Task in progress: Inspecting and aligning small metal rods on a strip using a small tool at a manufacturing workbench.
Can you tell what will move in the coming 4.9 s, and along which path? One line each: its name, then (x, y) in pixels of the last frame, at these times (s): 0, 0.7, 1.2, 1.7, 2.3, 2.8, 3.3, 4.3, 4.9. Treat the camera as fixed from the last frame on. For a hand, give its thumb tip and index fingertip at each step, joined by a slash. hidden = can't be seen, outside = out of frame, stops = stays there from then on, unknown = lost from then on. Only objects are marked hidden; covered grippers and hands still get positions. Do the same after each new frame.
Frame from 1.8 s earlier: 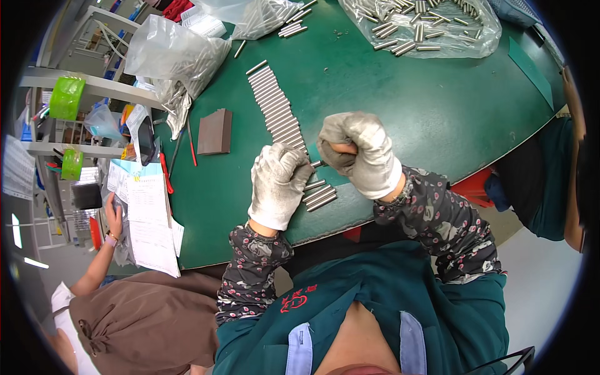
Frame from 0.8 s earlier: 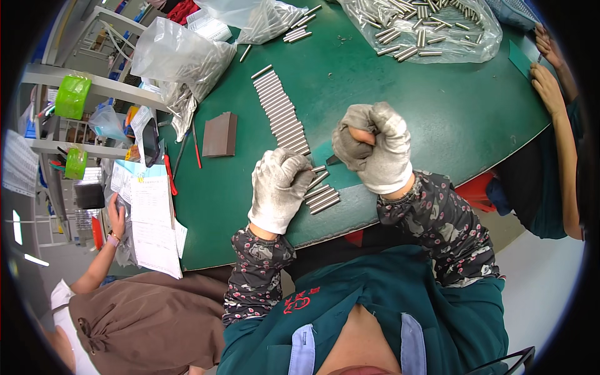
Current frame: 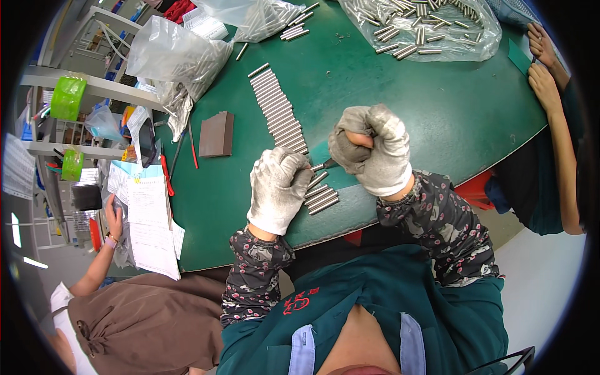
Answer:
right hand: (383, 108)/(368, 144) (334, 124)/(333, 152) (378, 98)/(370, 138) (377, 97)/(367, 140) (336, 128)/(349, 159) (378, 92)/(369, 137) stops

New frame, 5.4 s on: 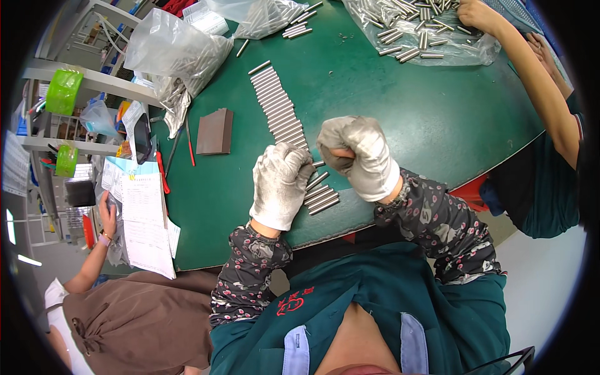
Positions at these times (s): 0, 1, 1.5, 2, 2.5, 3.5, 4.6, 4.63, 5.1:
small steel rod: (312, 166) (310, 163) (312, 165) (312, 165) (310, 164) (316, 179) stops
right hand: (342, 128)/(341, 157) (377, 102)/(367, 141) (380, 103)/(369, 143) (321, 144)/(320, 154) (382, 95)/(368, 135) (382, 108)/(365, 144) (370, 101)/(362, 141) (374, 99)/(365, 140) (383, 90)/(368, 138)

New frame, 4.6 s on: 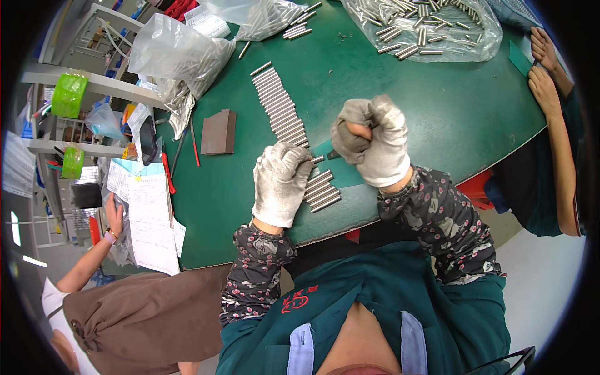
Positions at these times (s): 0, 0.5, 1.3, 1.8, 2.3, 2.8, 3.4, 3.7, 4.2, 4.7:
small steel rod: (311, 161) (311, 163) (313, 161) (312, 161) (312, 161) (313, 161) (311, 161) (317, 169) (321, 176) (321, 176)
right hand: (373, 97)/(365, 138) (381, 88)/(368, 135) (373, 96)/(361, 143) (376, 97)/(374, 136) (371, 105)/(371, 140) (369, 105)/(368, 143) (373, 92)/(368, 131) (375, 92)/(370, 128) (380, 90)/(374, 134) (374, 99)/(366, 135)

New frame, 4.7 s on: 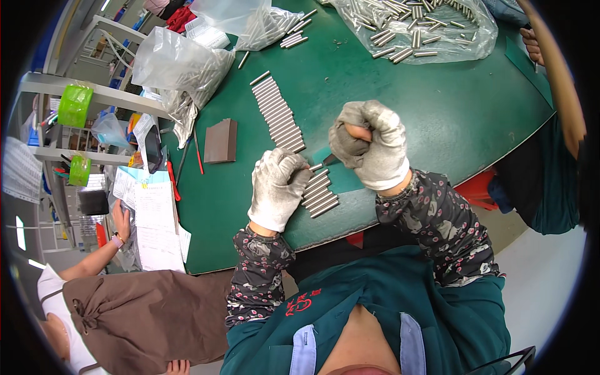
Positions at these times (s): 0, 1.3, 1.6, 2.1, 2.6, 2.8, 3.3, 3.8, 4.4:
right hand: (364, 104)/(359, 140) (364, 109)/(355, 145) (362, 109)/(356, 144) (334, 112)/(344, 150) (319, 105)/(332, 143) (360, 92)/(360, 135) (359, 89)/(359, 133) (363, 88)/(358, 135) (362, 101)/(357, 138)

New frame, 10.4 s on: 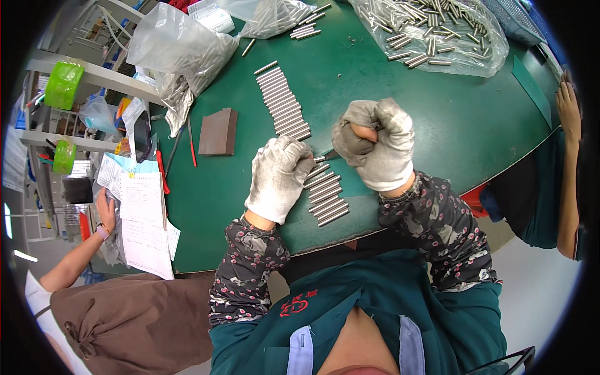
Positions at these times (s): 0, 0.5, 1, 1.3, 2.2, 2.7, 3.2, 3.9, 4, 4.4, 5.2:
right hand: (384, 100)/(372, 143) (383, 97)/(373, 142) (362, 102)/(357, 145) (389, 86)/(378, 132) (386, 91)/(374, 133) (359, 111)/(353, 146) (379, 102)/(368, 142) (379, 104)/(366, 143) (372, 108)/(358, 143) (345, 107)/(352, 145) (384, 85)/(372, 133)

